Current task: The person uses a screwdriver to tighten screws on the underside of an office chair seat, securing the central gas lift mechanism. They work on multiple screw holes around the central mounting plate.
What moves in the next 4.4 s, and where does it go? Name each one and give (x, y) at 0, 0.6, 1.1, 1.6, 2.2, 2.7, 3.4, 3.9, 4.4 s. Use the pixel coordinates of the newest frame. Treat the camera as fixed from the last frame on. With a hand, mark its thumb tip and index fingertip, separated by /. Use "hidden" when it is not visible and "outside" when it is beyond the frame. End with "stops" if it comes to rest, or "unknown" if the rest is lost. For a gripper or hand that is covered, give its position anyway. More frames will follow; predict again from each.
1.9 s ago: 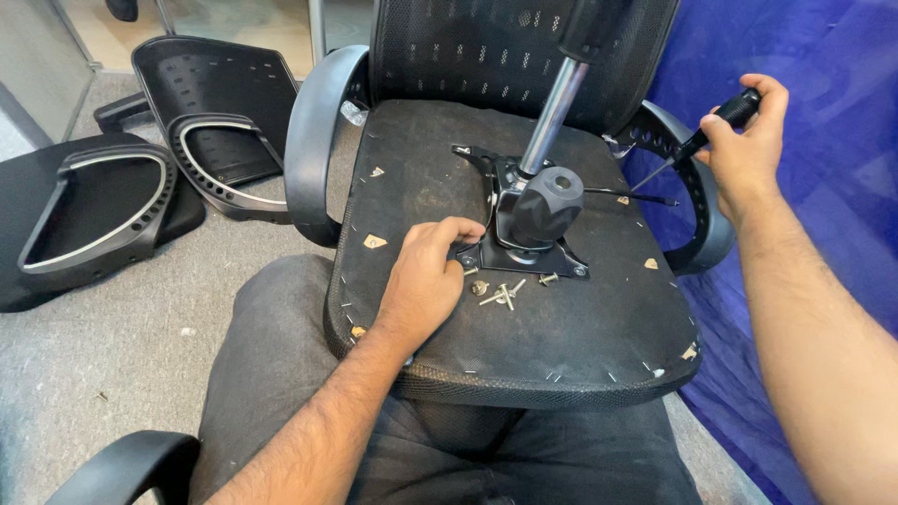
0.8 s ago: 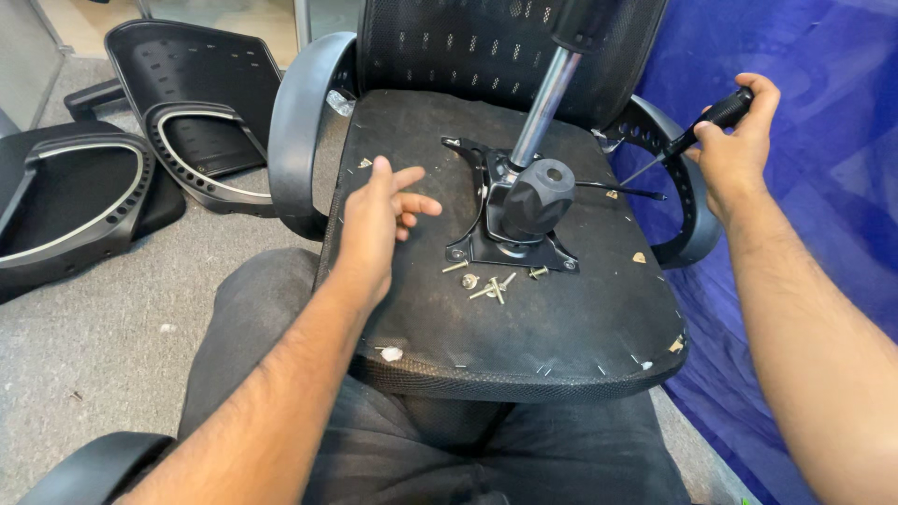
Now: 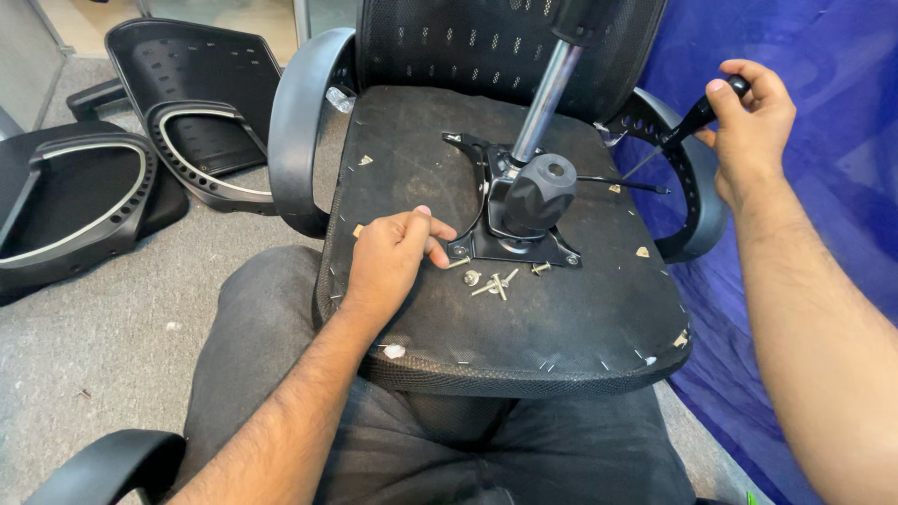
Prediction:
left hand: (424, 209)/(450, 233) (427, 213)/(452, 237) (416, 221)/(431, 195) (423, 229)/(442, 210) (433, 232)/(449, 216) (433, 234)/(450, 222) (425, 232)/(451, 234) stops
right hand: (710, 87)/(721, 68) (712, 85)/(723, 68) (710, 86)/(720, 63) (724, 86)/(729, 58) (730, 75)/(733, 50) (720, 68)/(723, 52) stops

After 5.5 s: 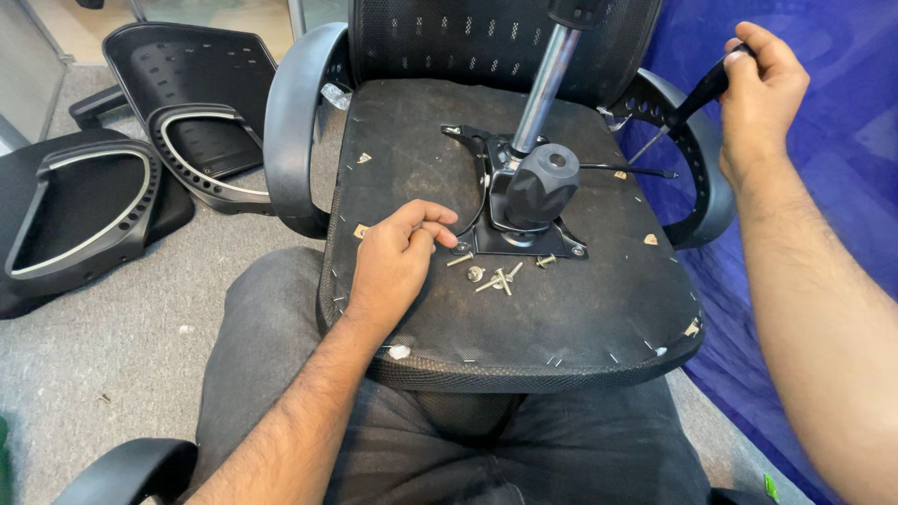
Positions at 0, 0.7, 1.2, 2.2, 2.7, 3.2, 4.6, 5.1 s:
right hand: (731, 54)/(734, 26) (720, 58)/(727, 37) stops

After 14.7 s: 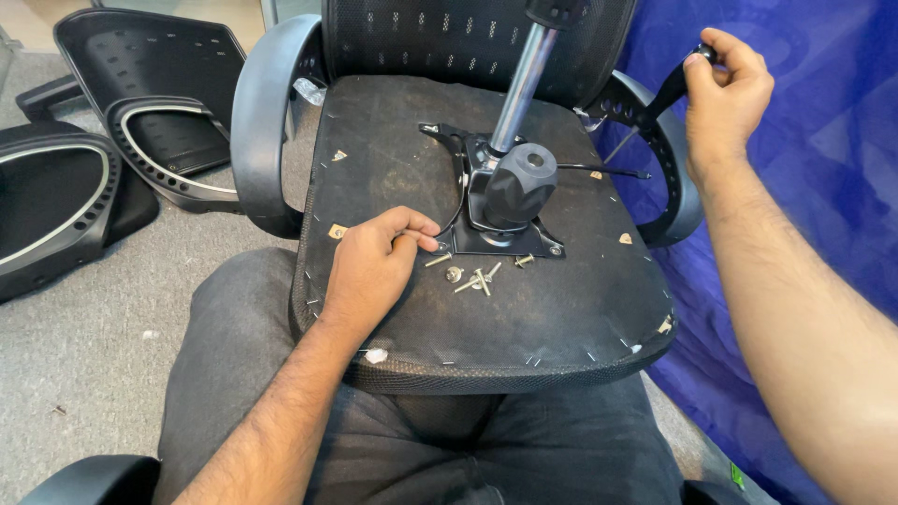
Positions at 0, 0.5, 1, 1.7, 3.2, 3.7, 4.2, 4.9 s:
right hand: (690, 57)/(701, 35) (681, 58)/(692, 35) (671, 61)/(686, 39) (679, 59)/(696, 32) stops

